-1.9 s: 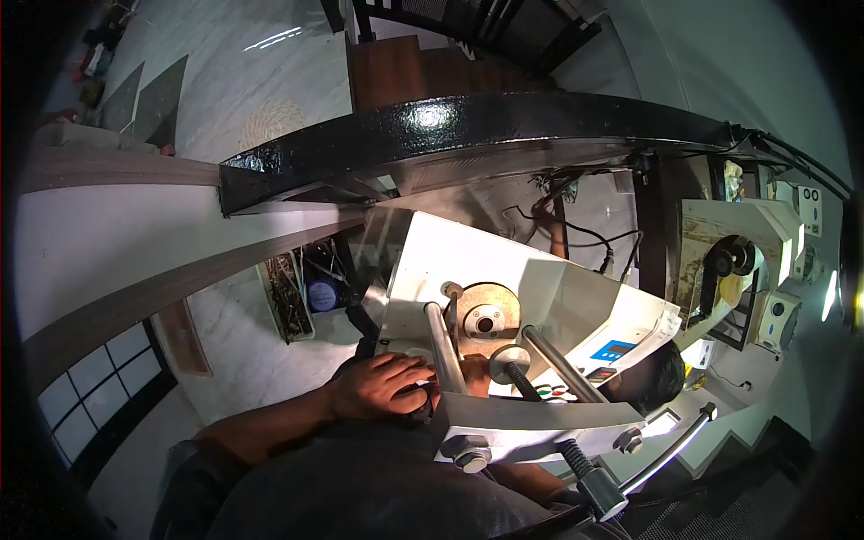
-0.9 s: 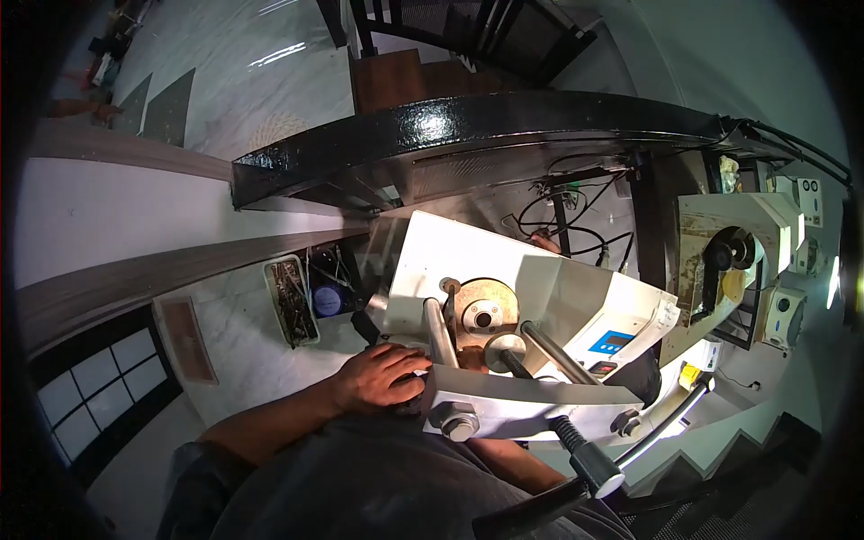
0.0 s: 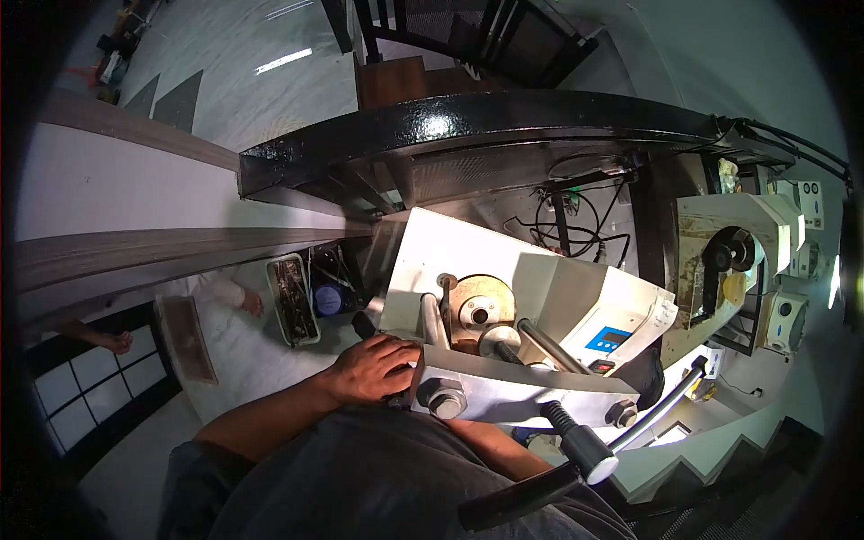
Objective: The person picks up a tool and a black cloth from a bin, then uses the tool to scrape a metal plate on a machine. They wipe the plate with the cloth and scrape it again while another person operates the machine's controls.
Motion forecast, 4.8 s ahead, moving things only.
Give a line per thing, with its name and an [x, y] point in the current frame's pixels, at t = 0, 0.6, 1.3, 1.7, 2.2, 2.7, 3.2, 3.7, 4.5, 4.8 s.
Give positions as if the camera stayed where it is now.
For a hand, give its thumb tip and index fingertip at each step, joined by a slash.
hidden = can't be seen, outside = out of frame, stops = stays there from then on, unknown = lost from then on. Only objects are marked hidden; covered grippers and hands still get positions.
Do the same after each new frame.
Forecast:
thin metal scraping tool: [447, 317] [446, 314] [445, 377] [447, 379] [468, 390] [489, 382] [503, 359] [510, 361] [501, 357] [506, 376]
left hand: [400, 380]/[407, 370] [402, 389]/[408, 369] [410, 396]/[412, 369] stops
right hand: [428, 380]/[428, 356] [426, 388]/[427, 365] [434, 361]/[437, 347] [438, 371]/[444, 360] [460, 392]/[467, 378] [484, 386]/[493, 378] [493, 356]/[503, 350] [505, 361]/[509, 347] [497, 358]/[504, 348] [496, 372]/[505, 363]

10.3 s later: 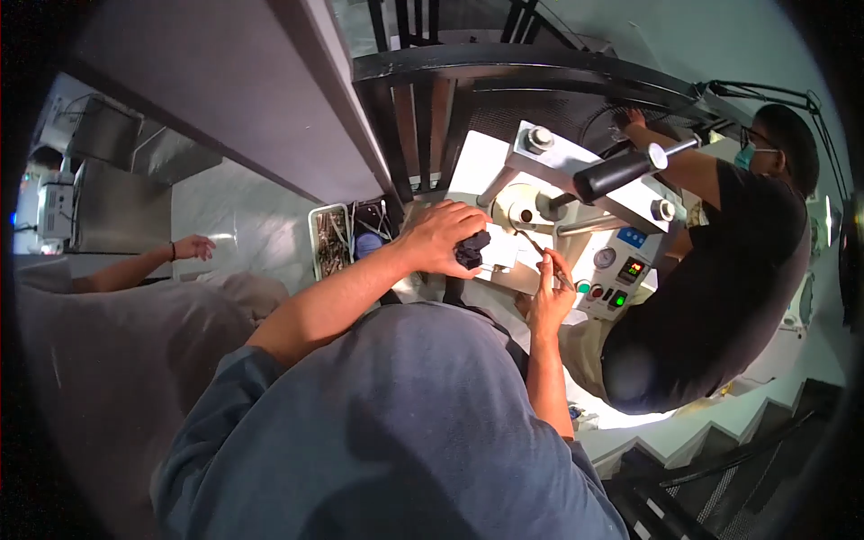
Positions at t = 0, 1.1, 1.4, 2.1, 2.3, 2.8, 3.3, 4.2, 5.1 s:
thin metal scraping tool: [543, 252] [540, 233] [540, 238] [537, 238] [547, 246] [551, 258] [549, 246] [627, 284] [600, 285]
right hand: [545, 255]/[546, 248] [537, 231]/[542, 222] [533, 234]/[538, 229] [532, 238]/[536, 230] [536, 242]/[540, 232] [545, 256]/[550, 248] [544, 242]/[551, 232] [619, 274]/[620, 275] [597, 282]/[588, 293]

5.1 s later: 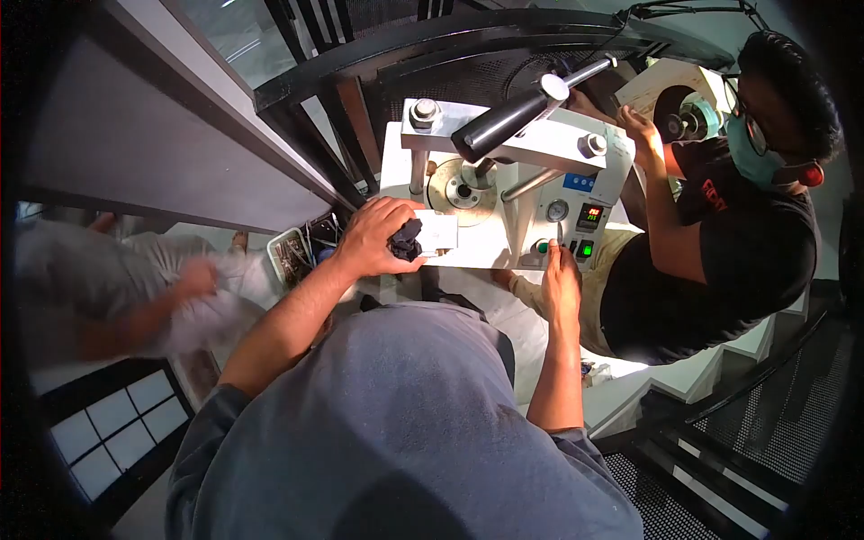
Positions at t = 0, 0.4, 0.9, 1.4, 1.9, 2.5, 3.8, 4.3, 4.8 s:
thin metal scraping tool: [559, 240] [558, 241] [553, 237] [552, 234] [552, 233] [579, 218] hidden hidden hidden
right hand: [554, 238]/[550, 251] [556, 245]/[552, 256] [546, 238]/[548, 251] [542, 233]/[545, 244] [541, 233]/[545, 245] [567, 227]/[562, 234] unknown

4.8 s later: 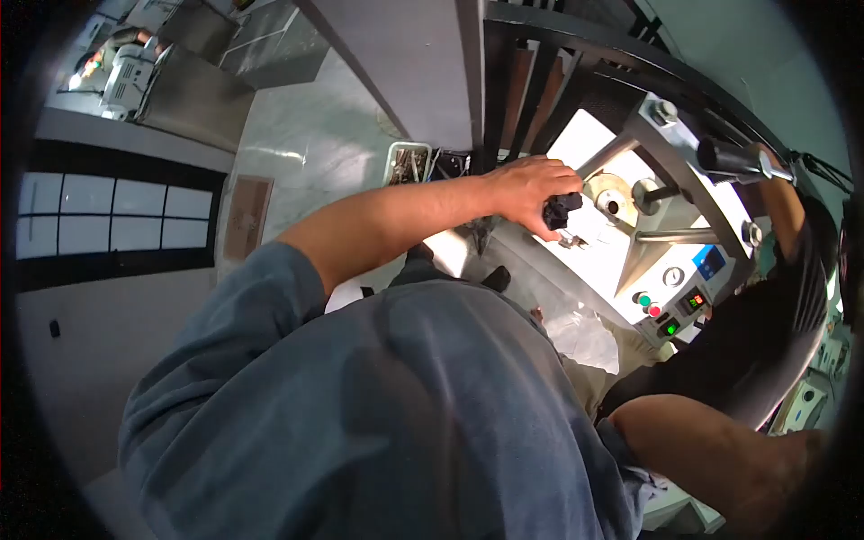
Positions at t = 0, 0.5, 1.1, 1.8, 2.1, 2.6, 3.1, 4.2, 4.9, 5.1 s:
thin metal scraping tool: hidden hidden [706, 334] [703, 330] [708, 333] [706, 333] [703, 334] [694, 335] [687, 327] [685, 326]

